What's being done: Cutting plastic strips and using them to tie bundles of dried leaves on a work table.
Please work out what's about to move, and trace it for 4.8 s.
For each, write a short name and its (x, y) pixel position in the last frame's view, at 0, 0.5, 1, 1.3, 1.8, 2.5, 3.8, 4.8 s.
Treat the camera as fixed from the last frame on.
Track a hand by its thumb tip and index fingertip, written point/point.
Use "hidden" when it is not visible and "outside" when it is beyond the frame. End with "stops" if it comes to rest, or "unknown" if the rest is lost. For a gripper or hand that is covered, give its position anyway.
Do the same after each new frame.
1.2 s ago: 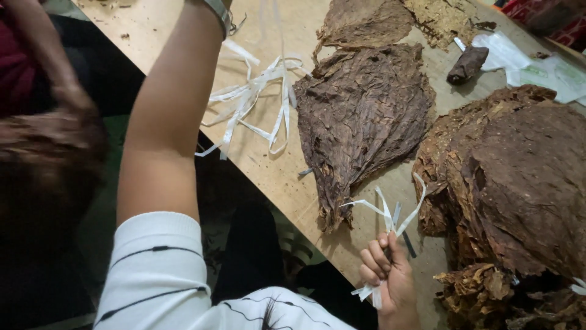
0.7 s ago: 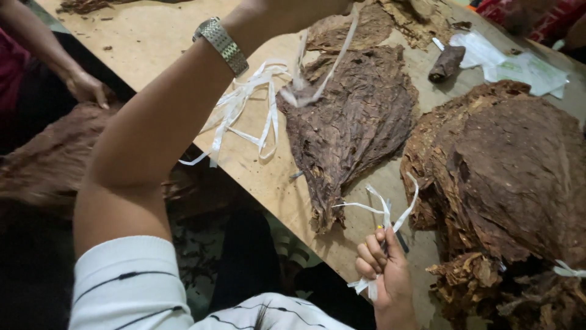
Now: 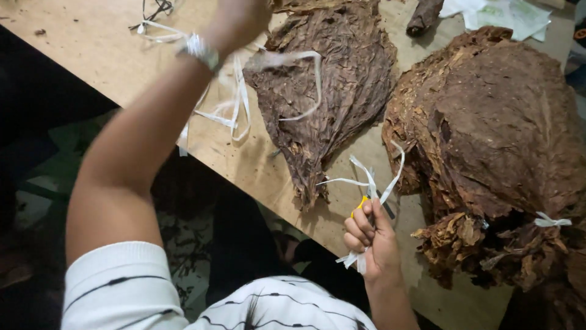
bunch of white plastic strips: (373, 205) (366, 205) (356, 195) (358, 189) (360, 182) (330, 162) (324, 161) (301, 123)
long white plastic strip: (314, 57) (320, 79) (300, 124) (302, 131) (302, 114) (278, 92) hidden hidden
left hand: (274, 24)/(279, 41) (293, 118)/(293, 113) (337, 192)/(331, 199) (334, 204)/(323, 218) (339, 195)/(323, 201) (336, 121)/(340, 129) (341, 151)/(349, 166) (318, 107)/(325, 134)
right hand: (377, 202)/(368, 215) (372, 193)/(362, 194) (366, 177)/(357, 181) (368, 171)/(360, 174) (364, 161)/(354, 168) (333, 189)/(320, 197) (365, 141)/(350, 126) (357, 223)/(368, 224)

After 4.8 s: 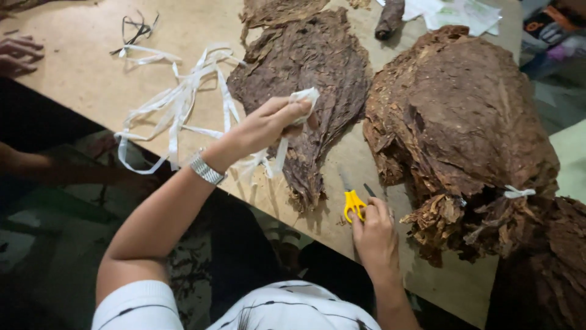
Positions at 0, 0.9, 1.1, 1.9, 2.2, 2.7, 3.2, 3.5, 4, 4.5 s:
yellow-handled scissors: (351, 196) (347, 171) (349, 169) (347, 161) (348, 164) (344, 166) (344, 153) (347, 153) (345, 149) (362, 163)
bunch of white plastic strips: (291, 124) (307, 146) (311, 144) (305, 158) (323, 150) (322, 153) (324, 146) (325, 143) (324, 141) (258, 85)
left hand: (306, 108)/(315, 132) (319, 148)/(311, 160) (319, 153)/(308, 156) (324, 152)/(329, 156) (324, 154)/(327, 148) (320, 155)/(325, 153) (325, 148)/(333, 144) (322, 146)/(326, 143) (322, 144)/(328, 139) (253, 83)/(268, 64)
right hand: (352, 216)/(363, 216) (344, 201)/(375, 190) (343, 197)/(376, 188) (348, 192)/(377, 187) (345, 192)/(376, 190) (343, 193)/(371, 192) (338, 180)/(370, 179) (344, 181)/(372, 175) (337, 174)/(366, 167) (350, 191)/(359, 181)

